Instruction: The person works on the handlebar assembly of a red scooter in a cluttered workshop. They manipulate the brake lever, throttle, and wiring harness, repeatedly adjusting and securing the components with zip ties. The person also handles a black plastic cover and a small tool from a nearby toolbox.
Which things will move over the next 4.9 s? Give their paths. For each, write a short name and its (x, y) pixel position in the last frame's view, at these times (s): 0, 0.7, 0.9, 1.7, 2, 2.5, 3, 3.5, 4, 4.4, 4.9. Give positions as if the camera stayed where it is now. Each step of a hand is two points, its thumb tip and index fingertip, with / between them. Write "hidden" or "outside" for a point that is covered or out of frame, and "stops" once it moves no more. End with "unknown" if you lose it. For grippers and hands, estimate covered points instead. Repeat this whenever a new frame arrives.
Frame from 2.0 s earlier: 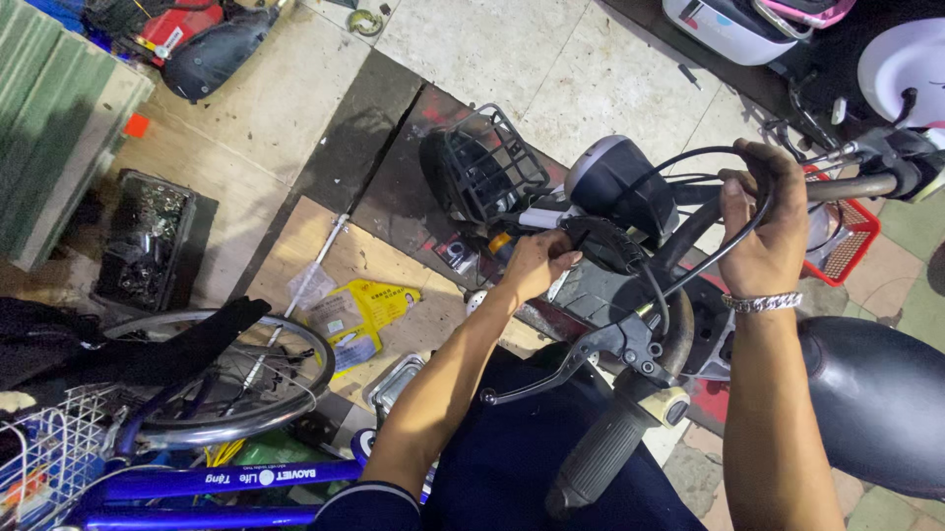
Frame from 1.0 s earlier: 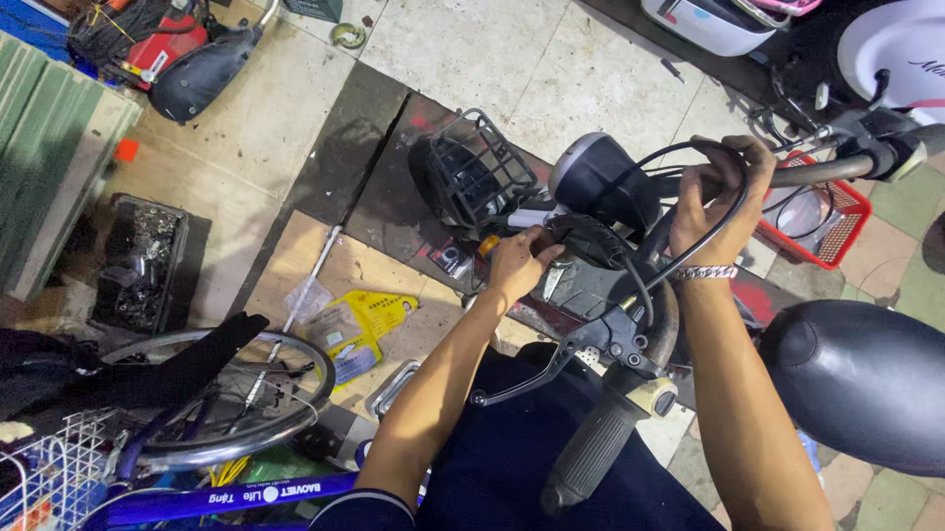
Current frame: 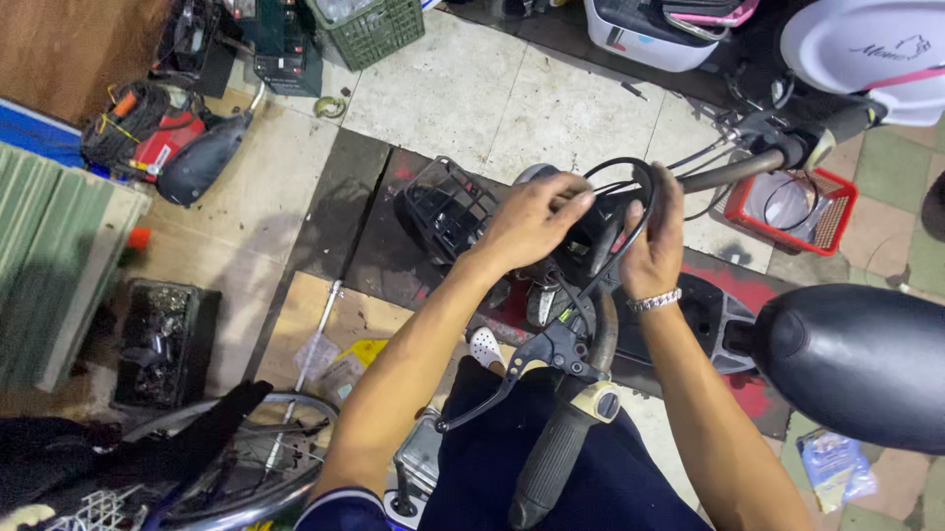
small black flashlight: (644, 189) (634, 259) (639, 255) hidden hidden (611, 312) (606, 302) (556, 283) (523, 270) (503, 262) (405, 253)
black cable wrap strip: hidden hidden hidden hidden hidden hidden hidden hidden (508, 210) (481, 304) (403, 275)
black brake cable: (632, 162) (577, 139) (570, 139) (636, 136) (604, 140) (604, 140) (604, 140) (604, 140) (604, 140) (525, 210) (495, 223)
left hand: (593, 197)/(591, 190) (522, 178)/(520, 139) (522, 179)/(503, 168) (535, 230)/(533, 207) (539, 254)/(535, 248) (542, 290)/(556, 284) (439, 402)/(438, 397) (518, 352)/(520, 341) (503, 219)/(498, 208) (479, 331)/(474, 321) (420, 287)/(415, 285)
right hand: (635, 202)/(666, 166) (620, 258)/(616, 250) (628, 252)/(627, 244) (579, 315)/(566, 290) (615, 294)/(613, 283) (571, 315)/(583, 291) (578, 295)/(590, 275) (549, 325)/(547, 293) (543, 286)/(550, 253) (515, 278)/(507, 230) (409, 265)/(408, 252)

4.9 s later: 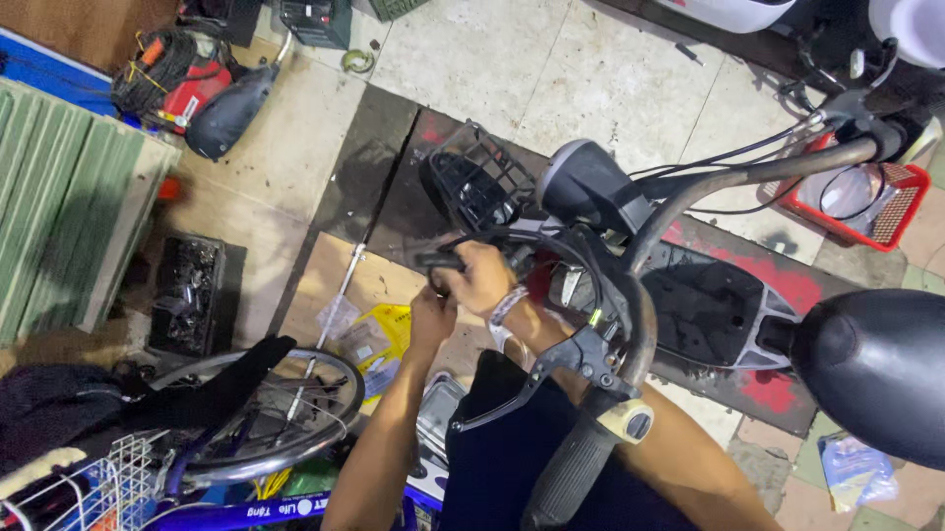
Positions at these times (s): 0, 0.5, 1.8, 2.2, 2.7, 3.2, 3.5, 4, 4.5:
scooter handlebar with grips and brake levers: (650, 236) (650, 236) (650, 236) (650, 236) (650, 236) (650, 236) (650, 236) (581, 326) (466, 319)
small black flashlight: (440, 261) (522, 265) (717, 253) (623, 208) (648, 190) (730, 241) (642, 323) (474, 426) (399, 186)
black cable wrap strip: (436, 280) hidden hidden hidden hidden hidden hidden hidden (597, 171)
black brake cable: (539, 240) (576, 124) (600, 141) (606, 276) (618, 278) (593, 296) (620, 277) (681, 233) (780, 164)
left hand: (452, 293)/(447, 291) (501, 200)/(491, 188) (545, 158)/(550, 146) (539, 206)/(549, 197) (500, 229)/(503, 224) (484, 250)/(477, 234) (516, 470)/(463, 354) (335, 395)/(399, 246) (463, 46)/(565, 142)
right hand: (444, 274)/(443, 260) (520, 276)/(517, 249) (694, 235)/(694, 228) (624, 226)/(629, 198) (641, 205)/(659, 184) (700, 225)/(692, 219) (619, 307)/(610, 310) (466, 402)/(450, 407) (432, 188)/(435, 156)

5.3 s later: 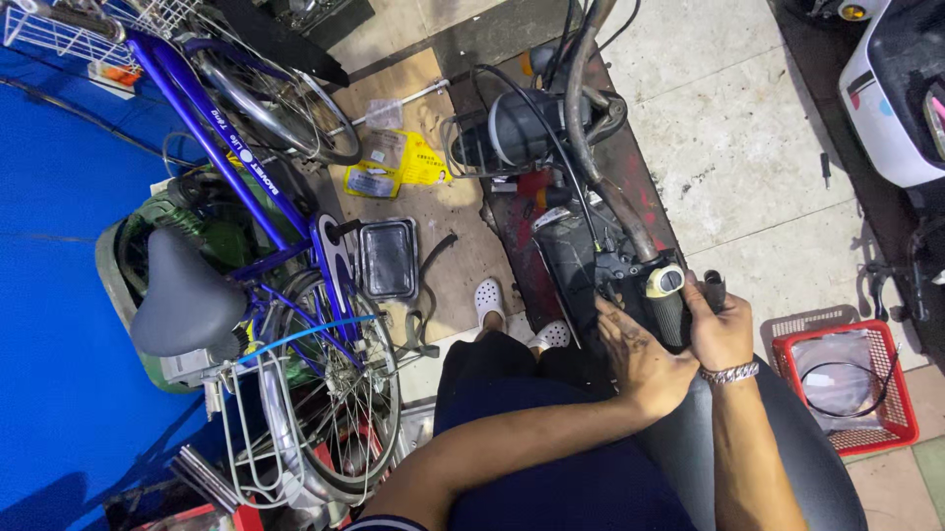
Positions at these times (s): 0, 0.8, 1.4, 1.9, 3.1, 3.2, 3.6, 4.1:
scooter handlebar with grips and brake levers: (574, 103) (567, 407) stops
small black flashlight: (713, 291) (562, 521) (530, 447) (526, 393) (597, 400) (534, 397) (413, 396) hidden
short black cable wrap strip: hidden hidden (499, 358) (480, 362) (494, 335) (470, 318) (390, 347) (377, 308)
left hand: (707, 347)/(599, 303) (479, 407)/(476, 383) (497, 360)/(504, 355) (491, 372)/(498, 367) (496, 351)/(510, 320) (474, 340)/(486, 308) (408, 366)/(410, 369) (360, 301)/(356, 305)
right hand: (688, 284)/(681, 300) (557, 506)/(550, 509) (514, 429)/(527, 435) (509, 390)/(523, 416) (574, 410)/(584, 427) (518, 394)/(523, 396) (407, 398)/(400, 409) (430, 368)/(441, 364)

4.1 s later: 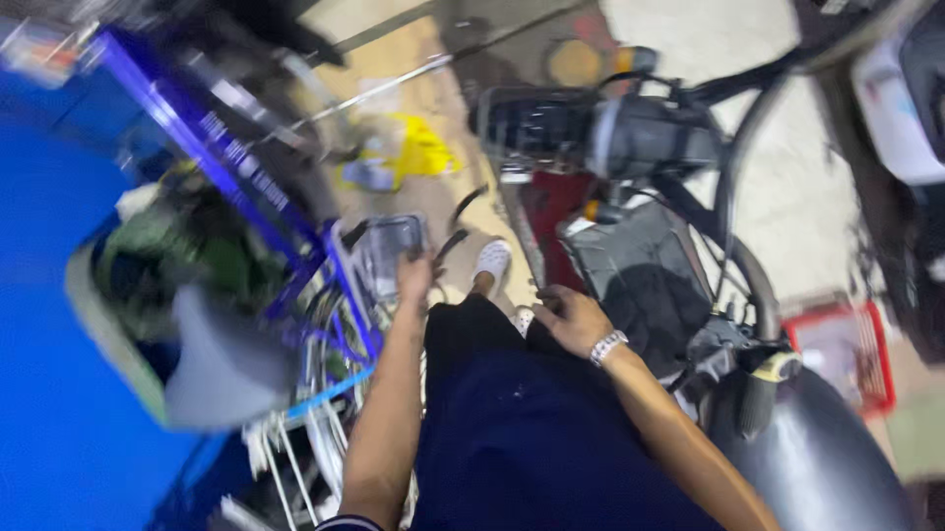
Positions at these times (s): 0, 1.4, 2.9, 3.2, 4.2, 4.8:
thin black zip tie: hidden outside (481, 418) (494, 420) (522, 441) (565, 447)
black brake cable: (686, 327) (686, 327) (686, 327) (508, 454) (549, 497) (584, 502)
left hand: (431, 247)/(428, 250) outside (470, 423)/(475, 418) (489, 430)/(494, 430) (511, 472)/(511, 455) (561, 454)/(561, 444)
right hand: (531, 307)/(540, 294) outside (570, 418)/(557, 412) (581, 417)/(569, 408) (567, 439)/(562, 427) (597, 438)/(600, 429)

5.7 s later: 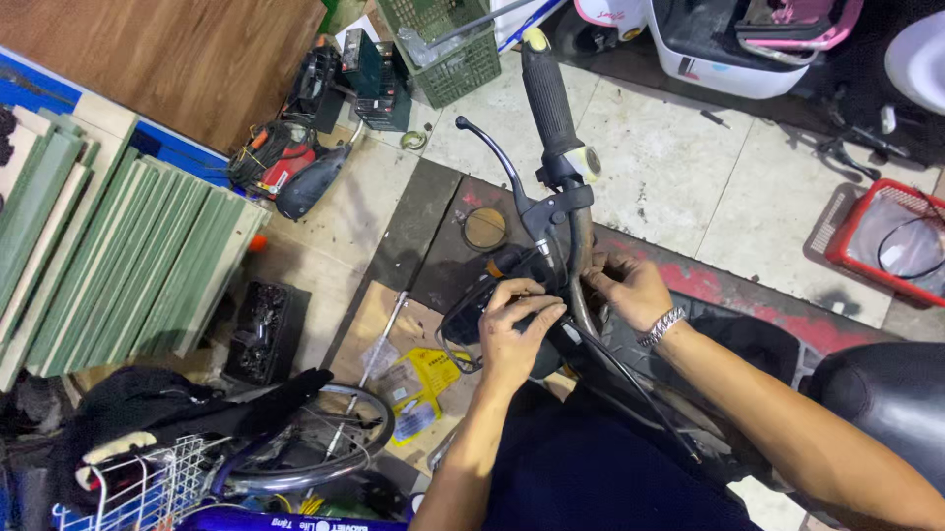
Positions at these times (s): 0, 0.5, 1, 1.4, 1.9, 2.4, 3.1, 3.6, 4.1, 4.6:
thin black zip tie: (569, 295) hidden hidden hidden hidden hidden (470, 244) (478, 256) stops
black brake cable: (579, 327) (513, 333) (471, 320) (471, 320) (472, 315) (495, 282) (503, 268) stops
left hand: (560, 315)/(556, 301) (493, 328)/(495, 315) (493, 231)/(503, 227) (487, 226)/(493, 213) (482, 215)/(499, 207) (497, 219)/(502, 212) (466, 224)/(469, 218) (466, 253)/(474, 224) (470, 250)/(478, 237) (467, 248)/(474, 234)
right hand: (588, 278)/(583, 274) (546, 282)/(544, 273) (518, 249)/(521, 240) (517, 332)/(523, 336) (477, 317)/(490, 292) (486, 286)/(472, 304) (476, 268)/(474, 265) (481, 266)/(468, 278) (495, 277)/(492, 268) (499, 273)/(494, 269)

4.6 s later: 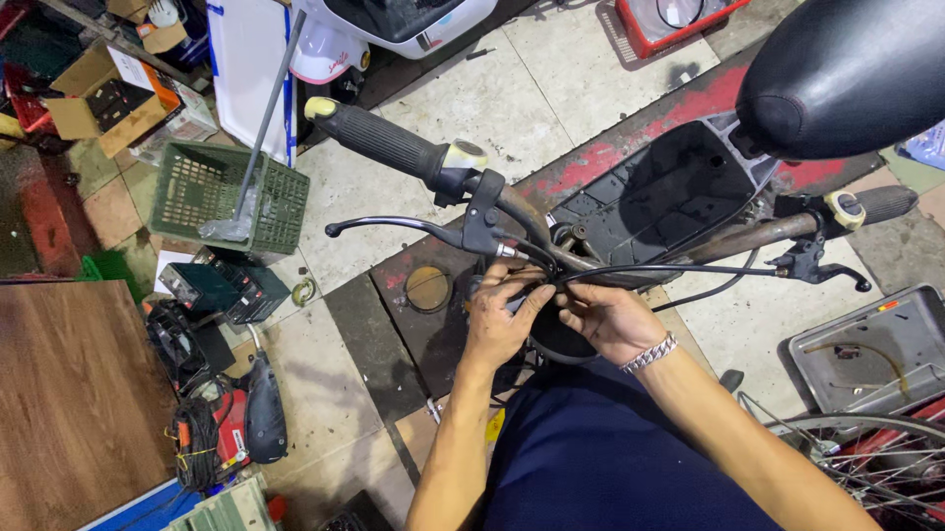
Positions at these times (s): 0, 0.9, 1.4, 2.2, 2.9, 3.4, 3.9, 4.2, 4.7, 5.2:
thin black zip tie: (558, 285) (570, 292) (555, 286) (540, 267) (538, 273) (540, 272) (536, 274) (533, 270) (534, 266) (524, 275)
left hand: (551, 290)/(542, 274) (563, 297)/(557, 283) (546, 291)/(539, 272) (532, 259)/(535, 246) (530, 258)/(529, 256) (535, 265)/(535, 260) (524, 279)/(529, 261) (517, 281)/(514, 274) (518, 255)/(512, 244) (516, 252)/(517, 249)
right hand: (577, 286)/(569, 287) (590, 287)/(579, 281) (568, 293)/(556, 300) (541, 272)/(530, 287) (545, 279)/(530, 289) (544, 274)/(529, 283) (548, 270)/(532, 277) (547, 272)/(530, 280) (542, 271)/(527, 282) (533, 278)/(523, 288)

